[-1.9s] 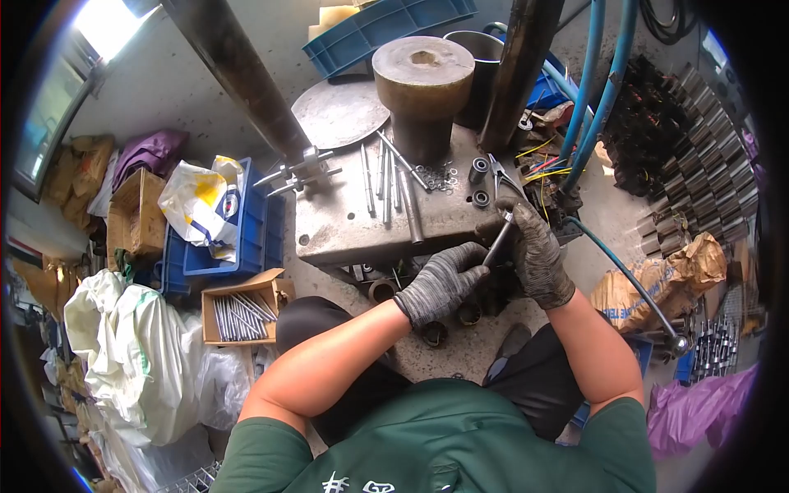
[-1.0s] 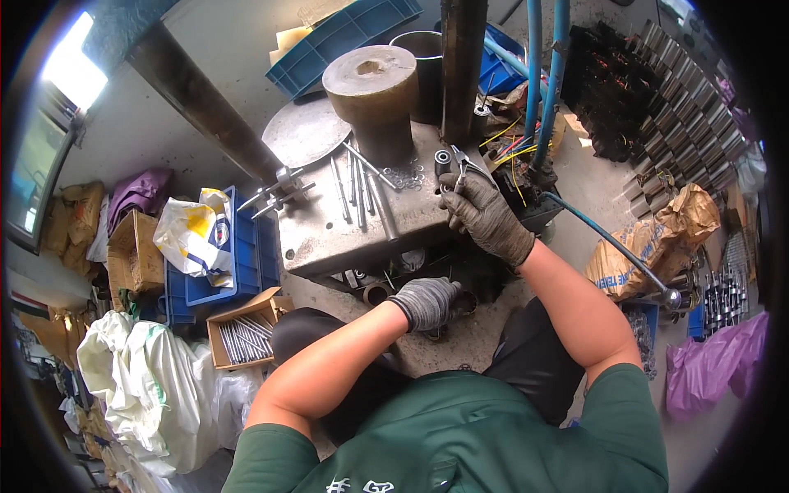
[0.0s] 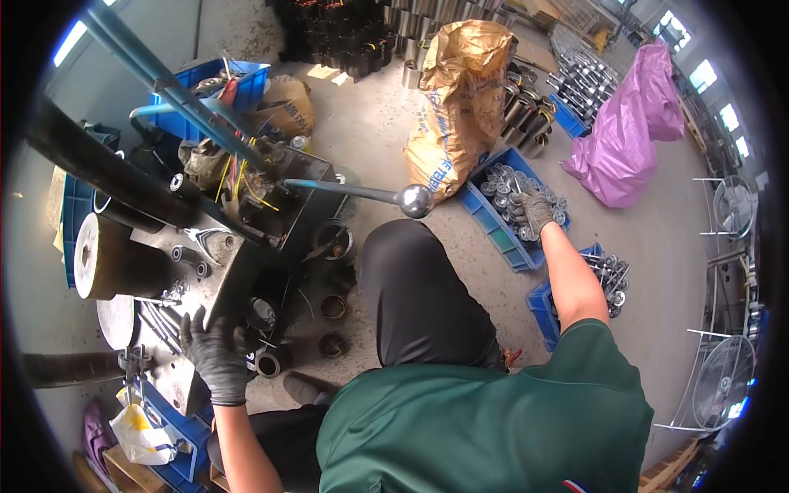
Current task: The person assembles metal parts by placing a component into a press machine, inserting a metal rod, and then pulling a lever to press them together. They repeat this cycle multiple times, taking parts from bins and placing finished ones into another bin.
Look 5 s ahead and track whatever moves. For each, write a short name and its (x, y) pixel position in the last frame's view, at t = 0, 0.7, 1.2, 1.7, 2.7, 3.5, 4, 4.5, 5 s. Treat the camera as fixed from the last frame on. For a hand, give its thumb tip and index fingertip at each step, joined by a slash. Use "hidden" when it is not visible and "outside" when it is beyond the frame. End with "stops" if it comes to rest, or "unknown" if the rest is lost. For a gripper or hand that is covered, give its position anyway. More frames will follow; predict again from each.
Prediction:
blue press lever with chrome ball knob: (357, 191) (357, 191) (357, 191) (357, 191) (357, 191) (357, 191) (357, 191) (357, 191) (337, 183)
steel sleeve tube: (182, 325) (182, 325) (182, 325) (182, 325) (182, 325) (182, 325) (182, 323) (185, 320) (154, 322)
steel shaft with bearing: hidden hidden hidden hidden hidden (265, 324) (263, 321) (245, 320) (199, 340)
round slotted metal rotor: hidden hidden hidden hidden (350, 201) (96, 253) (92, 224) (81, 252) (81, 252)
left hand: (232, 333)/(220, 319) (296, 366)/(291, 358) (296, 370)/(291, 358) (298, 368)/(290, 358) (318, 333)/(311, 319) (281, 324)/(281, 323) (270, 317)/(270, 317) (240, 313)/(246, 311) (195, 328)/(173, 313)
right hand: (516, 196)/(513, 193) (526, 205)/(524, 199) (503, 205)/(502, 195) (511, 204)/(516, 202) (361, 221)/(345, 195) (108, 269)/(89, 221) (94, 236)/(88, 197) (146, 236)/(130, 210) (383, 202)/(362, 172)

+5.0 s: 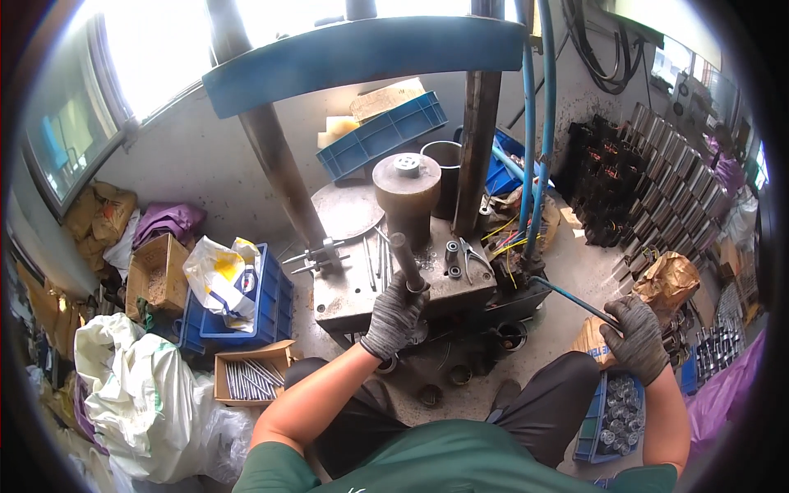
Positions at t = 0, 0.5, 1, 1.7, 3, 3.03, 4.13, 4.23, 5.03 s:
blue press lever with chrome ball knob: (584, 304) (577, 248) (583, 249) (578, 303) (567, 313) (567, 316) (566, 313) (567, 323) (570, 316)
steel sleeve tube: (407, 260) (312, 120) (362, 92) (384, 92) (400, 91) (400, 92) (400, 93) (404, 93) (399, 101)
steel shaft with bearing: (417, 302) (369, 147) (383, 145) (395, 145) (403, 141) stops
left hand: (425, 294)/(420, 270) (376, 143)/(362, 132) (385, 136)/(386, 122) (400, 142)/(400, 144) (410, 143)/(408, 144) (411, 143)/(408, 144) (413, 143)/(409, 145) (416, 143)/(412, 145) (412, 144)/(405, 141)
right hand: (606, 330)/(610, 309) (580, 187)/(592, 179) (587, 196)/(594, 187) (584, 341)/(587, 317) (591, 358)/(590, 350) (590, 365)/(588, 358) (586, 369)/(582, 355) (578, 385)/(579, 374) (583, 368)/(580, 355)

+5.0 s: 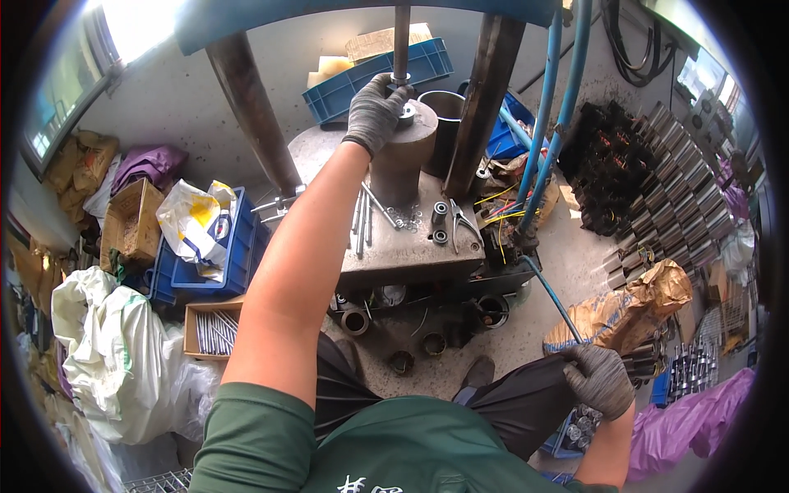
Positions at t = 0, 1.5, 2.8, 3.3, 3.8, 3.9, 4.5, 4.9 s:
blue press lever with chrome ball knob: (562, 309) (585, 290) (579, 300) stops
steel sleeve tube: (402, 42) (403, 52) (378, 241) stops
steel shaft with bearing: (401, 91) (402, 97) (400, 303) (392, 321) (294, 227) (283, 232) (293, 233) (293, 233)
round slotted metal rotor: (406, 115) (406, 115) (403, 310) (394, 347) (309, 223) (299, 229) (308, 230) (308, 230)
left hand: (411, 89)/(403, 86) (405, 85)/(404, 82) (391, 265)/(406, 279) (394, 293)/(405, 306) (272, 230)/(279, 231) (268, 234)/(273, 234) (336, 246)/(338, 226) (342, 257)/(335, 248)
right hand: (567, 370)/(566, 355) (621, 282)/(623, 267) (549, 344)/(560, 322) (466, 299)/(464, 288) (454, 289)/(451, 277) (449, 288)/(447, 275) (449, 224)/(448, 206) (439, 215)/(441, 202)

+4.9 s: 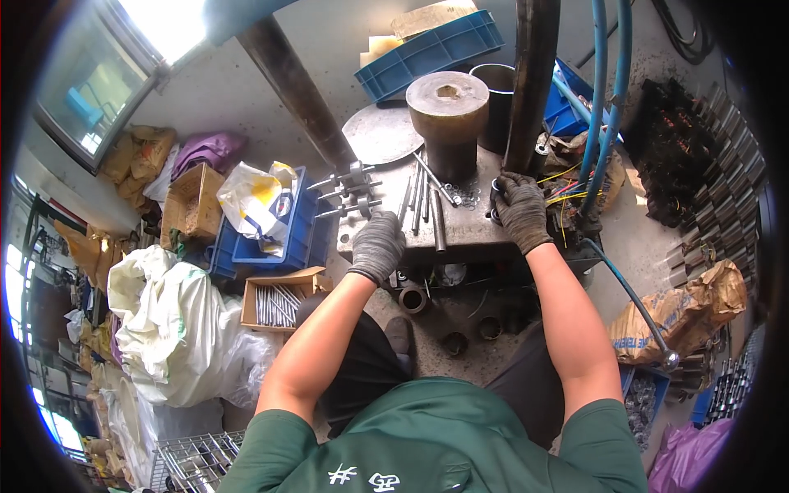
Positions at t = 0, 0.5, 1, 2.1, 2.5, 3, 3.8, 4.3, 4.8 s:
plain steel shaft: (403, 205) (421, 230) (495, 250) (501, 256) (509, 246) hidden hidden hidden hidden
small ball bearing: (498, 185) (498, 187) (508, 213) (512, 233) (513, 239) hidden hidden hidden hidden
left hand: (398, 234)/(392, 225) (422, 245)/(432, 231) (493, 294)/(499, 282) (494, 288)/(503, 269) (496, 280)/(499, 263) (470, 318)/(478, 303) (438, 318)/(442, 310) (417, 309)/(422, 304) (414, 310)/(418, 304)
right hand: (497, 193)/(499, 180) (510, 195)/(505, 186) (513, 220)/(508, 203) (524, 224)/(507, 222) (521, 227)/(512, 228) (532, 232)/(533, 220) (629, 442)/(632, 439) (638, 446)/(639, 444) (639, 433)/(642, 431)

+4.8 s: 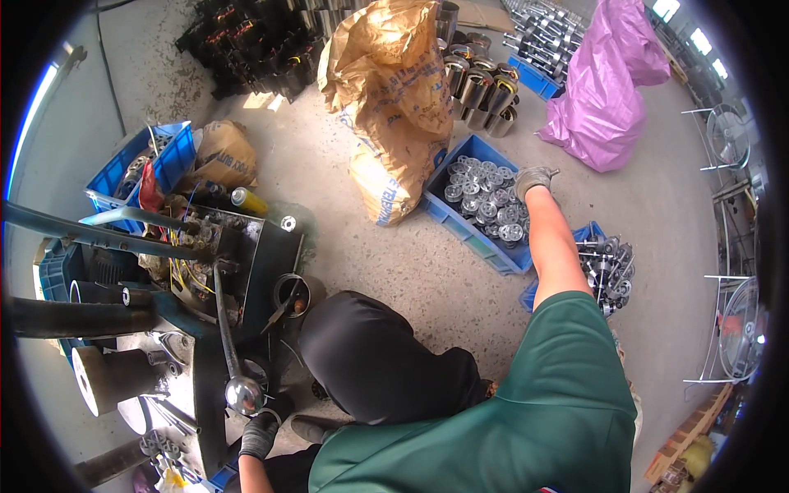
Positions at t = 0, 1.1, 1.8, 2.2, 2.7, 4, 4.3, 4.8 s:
round slotted metal rotor: hidden hidden (287, 309) (222, 449) hidden (228, 438) (220, 448) (220, 448)
round slotted metal rotor: hidden hidden (297, 295) (231, 433) (243, 436) (230, 417) (219, 433) (219, 433)
round slotted metal rotor: hidden hidden (293, 297) (213, 430) hidden (215, 446) (220, 449) (219, 406)
round slotted metal rotor: hidden hidden (318, 262) (240, 386) hidden (248, 406) (252, 401) (249, 357)
left hand: (275, 423)/(273, 416) (274, 417)/(270, 408) (279, 402)/(259, 377) (266, 434)/(225, 381) (269, 430)/(236, 389) (233, 436)/(243, 423) (231, 430)/(249, 407) (234, 384)/(241, 379)
right hand: (525, 187)/(526, 180) (516, 219)/(528, 207) (320, 275)/(313, 248) (242, 402)/(235, 378) (241, 404)/(241, 398) (225, 403)/(233, 403) (256, 426)/(238, 400) (250, 377)/(244, 354)

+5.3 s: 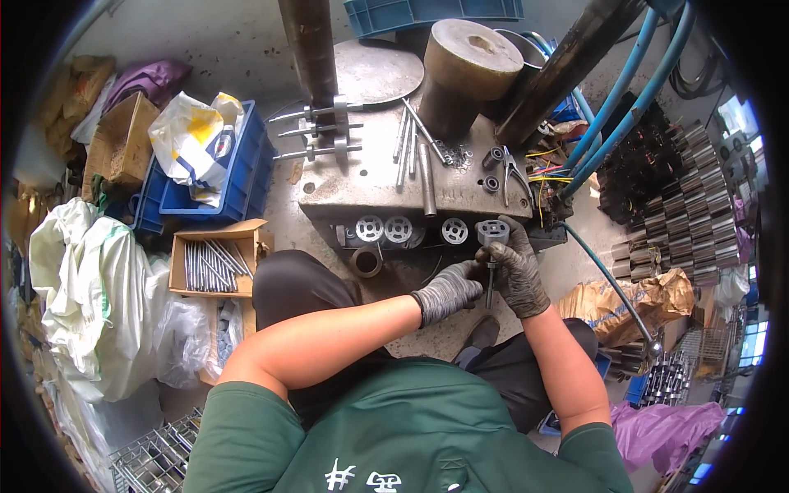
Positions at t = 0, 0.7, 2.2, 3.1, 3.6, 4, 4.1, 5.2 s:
blue press lever with chrome ball knob: (614, 283) (614, 283) (615, 284) (638, 225) (624, 276) (597, 288) (595, 291) (648, 255)
steel sleeve tube: (427, 180) (427, 180) (417, 140) outside outside outside outside outside
plain steel shaft: (491, 283) (451, 252) (428, 204) (451, 14) (460, 10) (466, 11) stops
small ball bearing: (492, 264) (450, 247) (428, 187) outside outside outside outside outside
round slotted metal rotor: (492, 232) (505, 37) (474, 39) stops
left hand: (480, 285)/(483, 274) (461, 274)/(463, 272) (442, 208)/(441, 179) (458, 1)/outside (467, 10)/outside (480, 9)/(480, 11) stops
right hand: (494, 246)/(496, 219) (494, 46)/(516, 23) (625, 328)/(630, 309) (671, 170)/(675, 167) (624, 314)/(632, 291) (581, 360)/(589, 358) (578, 363)/(587, 362) (682, 231)/(690, 218)

